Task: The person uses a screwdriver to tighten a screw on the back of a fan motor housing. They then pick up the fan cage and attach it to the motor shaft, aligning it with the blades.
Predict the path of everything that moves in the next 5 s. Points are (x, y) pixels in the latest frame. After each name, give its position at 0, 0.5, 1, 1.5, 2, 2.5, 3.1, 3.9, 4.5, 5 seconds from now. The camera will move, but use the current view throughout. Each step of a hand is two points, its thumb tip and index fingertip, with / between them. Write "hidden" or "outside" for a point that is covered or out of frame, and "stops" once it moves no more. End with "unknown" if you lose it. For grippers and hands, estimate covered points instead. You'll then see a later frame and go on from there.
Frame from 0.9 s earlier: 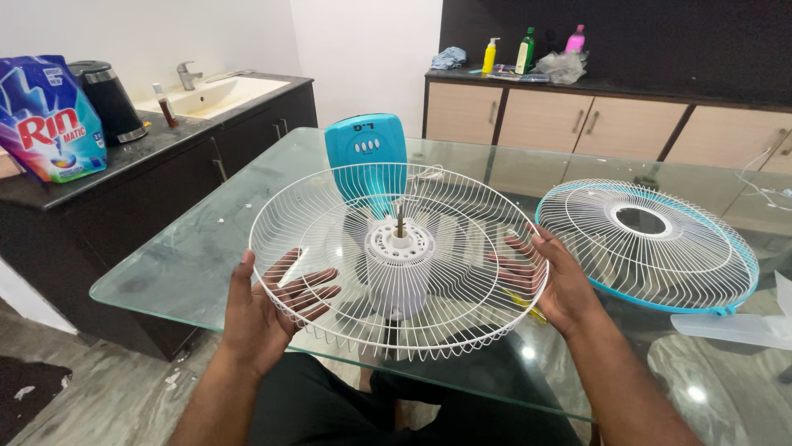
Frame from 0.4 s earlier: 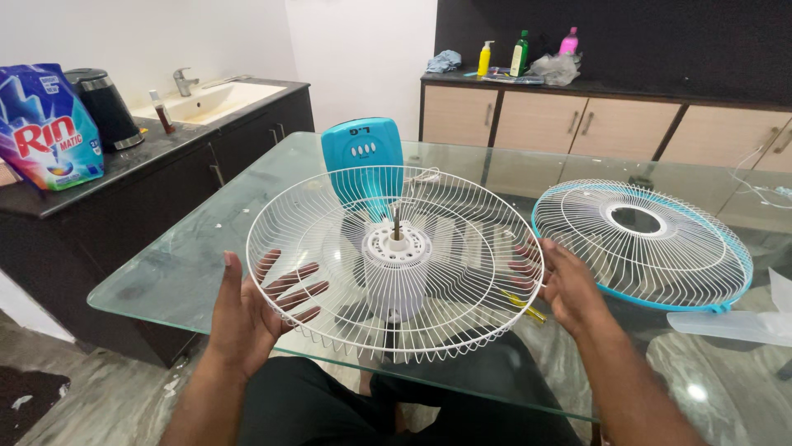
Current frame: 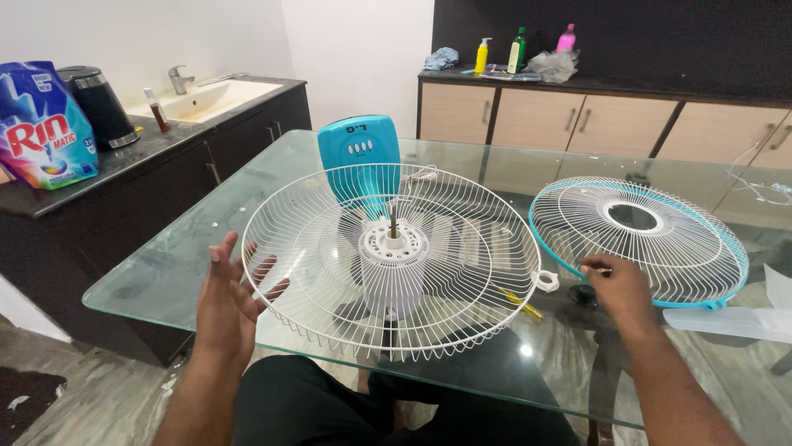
white plastic lock nut: (546, 281) (543, 275) (540, 270) (450, 187) (384, 226) (391, 221) (396, 231) stops
left hand: (212, 252)/(235, 238) (257, 241)/(253, 215) (308, 237)/(308, 205) (359, 283)/(370, 242) (366, 272)/(365, 227) (367, 273)/(376, 226) (369, 277)/(383, 229) (368, 281)/(385, 233) (368, 282)/(386, 237) (368, 282)/(380, 232)
right hand: (584, 271)/(587, 262) (542, 281)/(536, 274) (540, 273)/(533, 257) (453, 197)/(444, 173) (389, 234)/(376, 219) (394, 238)/(381, 209) (397, 247)/(396, 224) (399, 241)/(401, 225) (408, 225)/(396, 216) (408, 235)/(411, 228)

